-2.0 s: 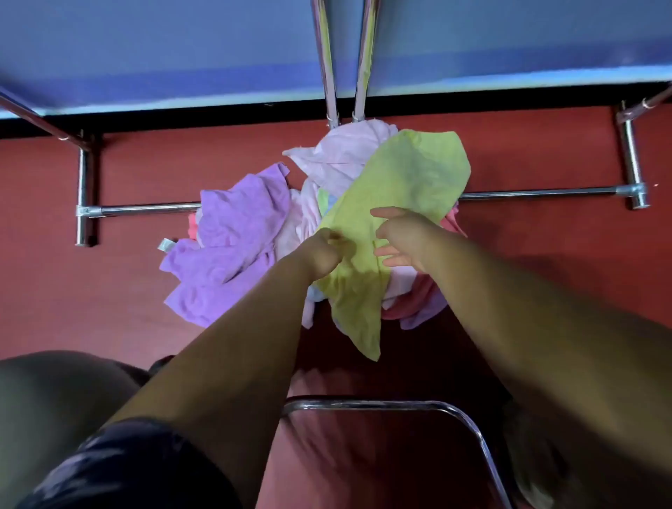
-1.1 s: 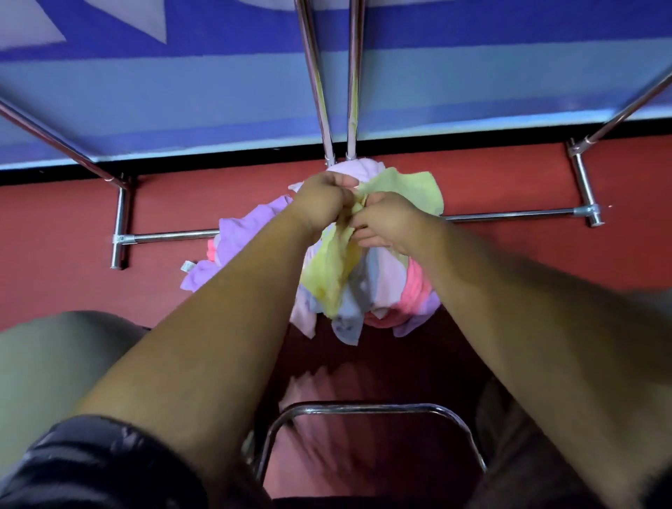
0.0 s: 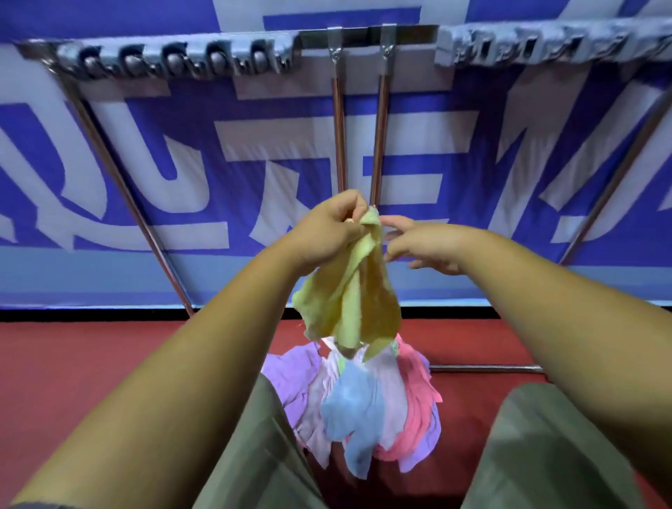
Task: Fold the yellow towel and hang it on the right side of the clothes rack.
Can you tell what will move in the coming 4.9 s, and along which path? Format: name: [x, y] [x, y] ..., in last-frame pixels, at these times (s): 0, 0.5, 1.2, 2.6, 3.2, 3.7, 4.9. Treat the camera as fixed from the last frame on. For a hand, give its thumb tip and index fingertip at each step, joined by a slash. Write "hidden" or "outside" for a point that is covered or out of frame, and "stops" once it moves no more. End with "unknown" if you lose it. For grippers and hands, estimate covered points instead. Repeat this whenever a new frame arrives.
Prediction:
yellow towel: [352, 289] [390, 281] [365, 260] [367, 217] [379, 243] [387, 240] [377, 226]
left hand: [362, 235]/[359, 224] [346, 251]/[337, 249] [360, 194]/[382, 167] [283, 113]/[302, 128] [369, 65]/[373, 101] [385, 86]/[403, 109] [366, 139]/[358, 142]
right hand: [385, 260]/[370, 230] [388, 217]/[365, 200] [385, 163]/[370, 174] [467, 89]/[461, 101] [403, 73]/[387, 99] [397, 77]/[379, 83] [411, 57]/[379, 63]

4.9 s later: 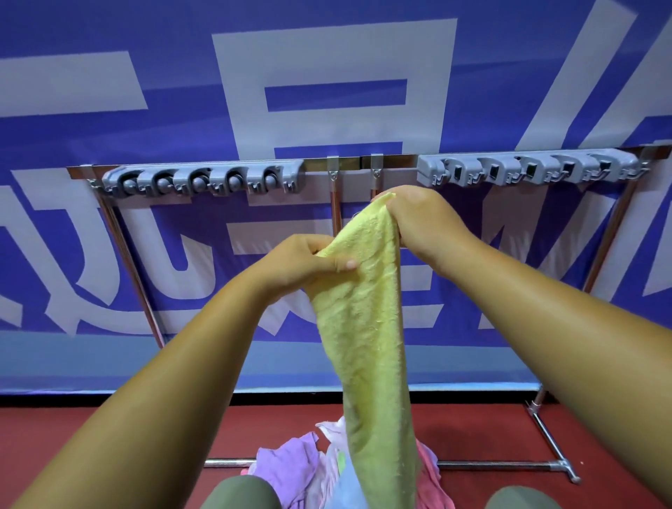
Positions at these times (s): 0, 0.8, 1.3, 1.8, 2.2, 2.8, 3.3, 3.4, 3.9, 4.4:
yellow towel: [370, 341] [350, 303] [345, 331] [345, 352] [338, 331] [353, 339] [345, 326] [344, 324] [368, 319] [370, 323]
left hand: [358, 265]/[352, 263] [325, 199]/[303, 200] [298, 182]/[280, 190] [327, 207]/[319, 220] [328, 203]/[333, 210] [339, 220]/[357, 210] [351, 210]/[328, 213] [351, 229]/[349, 232] [356, 202]/[364, 209] [341, 192]/[350, 207]
right hand: [392, 205]/[367, 207] [416, 189]/[395, 195] [399, 177]/[377, 167] [354, 206]/[340, 199] [346, 196]/[336, 187] [351, 209]/[335, 188] [369, 189]/[348, 183] [371, 186]/[349, 181] [383, 190]/[367, 224] [363, 307]/[354, 309]

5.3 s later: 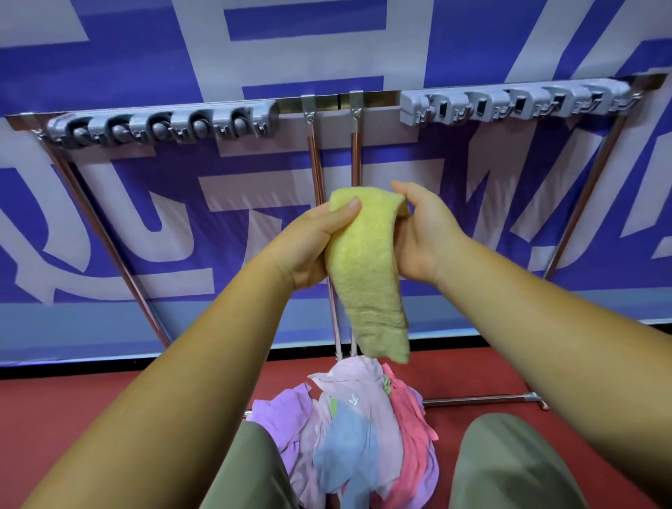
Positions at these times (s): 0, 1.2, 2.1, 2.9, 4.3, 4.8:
yellow towel: [366, 262] [349, 247] [459, 274] [606, 210] [610, 182] [619, 166]
left hand: [358, 205]/[370, 210] [343, 211]/[342, 239] [443, 200]/[451, 190] [603, 139]/[609, 121] [622, 113]/[627, 99] [586, 159]/[592, 154]
right hand: [389, 188]/[359, 212] [412, 210]/[409, 223] [486, 188]/[483, 204] [655, 136]/[640, 154] [650, 121]/[638, 126] [645, 143]/[644, 155]

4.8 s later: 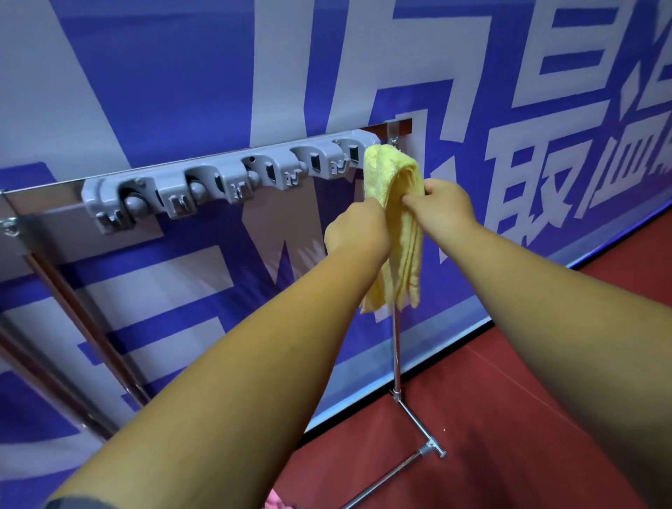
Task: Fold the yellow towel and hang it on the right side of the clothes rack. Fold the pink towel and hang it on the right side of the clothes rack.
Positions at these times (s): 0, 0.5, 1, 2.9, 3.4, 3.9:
left hand: [364, 226]/[369, 218] [371, 243]/[369, 244] [371, 286]/[367, 287] outside outside outside
right hand: [410, 198]/[416, 209] [414, 197]/[410, 205] [409, 273]/[405, 277] outside outside outside

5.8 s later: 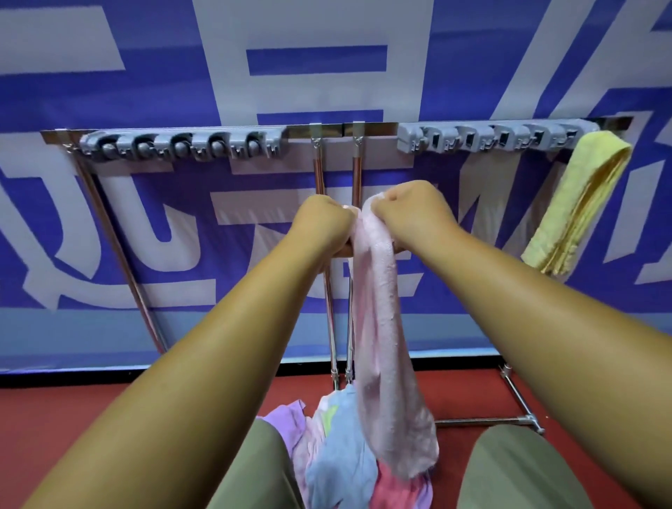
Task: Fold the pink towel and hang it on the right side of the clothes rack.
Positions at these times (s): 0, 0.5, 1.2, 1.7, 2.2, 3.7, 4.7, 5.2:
light pink towel: [383, 336] [358, 346] [376, 324] [373, 328] [367, 283] [358, 257] [352, 284] [363, 263]
right hand: [385, 203]/[382, 220] [374, 206]/[383, 235] [377, 214]/[363, 223] [372, 210]/[366, 220] [387, 155]/[374, 169] [390, 117]/[381, 119] [360, 123]/[354, 142] [366, 120]/[351, 132]

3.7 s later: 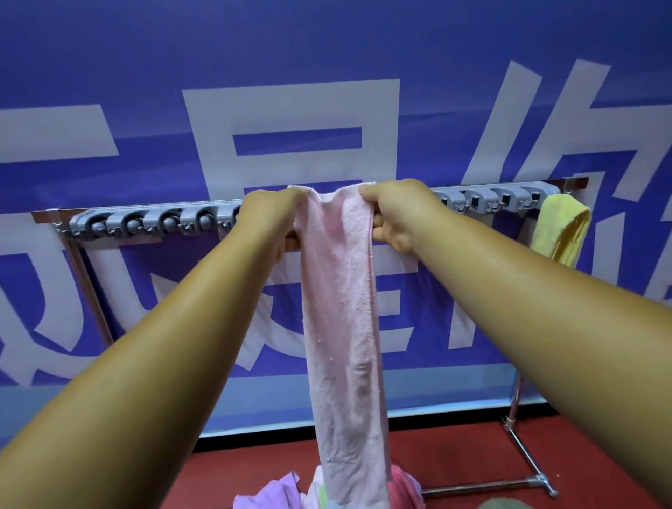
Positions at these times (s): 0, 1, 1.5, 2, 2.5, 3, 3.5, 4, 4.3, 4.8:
light pink towel: [342, 336] [337, 366] [348, 343] [345, 339] [356, 351] [371, 363] [361, 388] [363, 408] [361, 399] [334, 373]
left hand: [317, 209]/[312, 208] [322, 207]/[333, 231] [338, 225]/[351, 233] [348, 241]/[342, 242] [358, 256]/[367, 259] [330, 265]/[340, 266] [342, 328]/[374, 356] [355, 359]/[365, 360] [355, 359]/[367, 351] [330, 355]/[327, 351]
right hand: [365, 202]/[357, 202] [337, 210]/[333, 226] [342, 209]/[329, 219] [361, 212]/[348, 217] [381, 224]/[372, 223] [381, 280]/[348, 300] [376, 313]/[359, 320] [395, 353]/[373, 364] [375, 373]/[389, 375] [379, 333]/[365, 340]

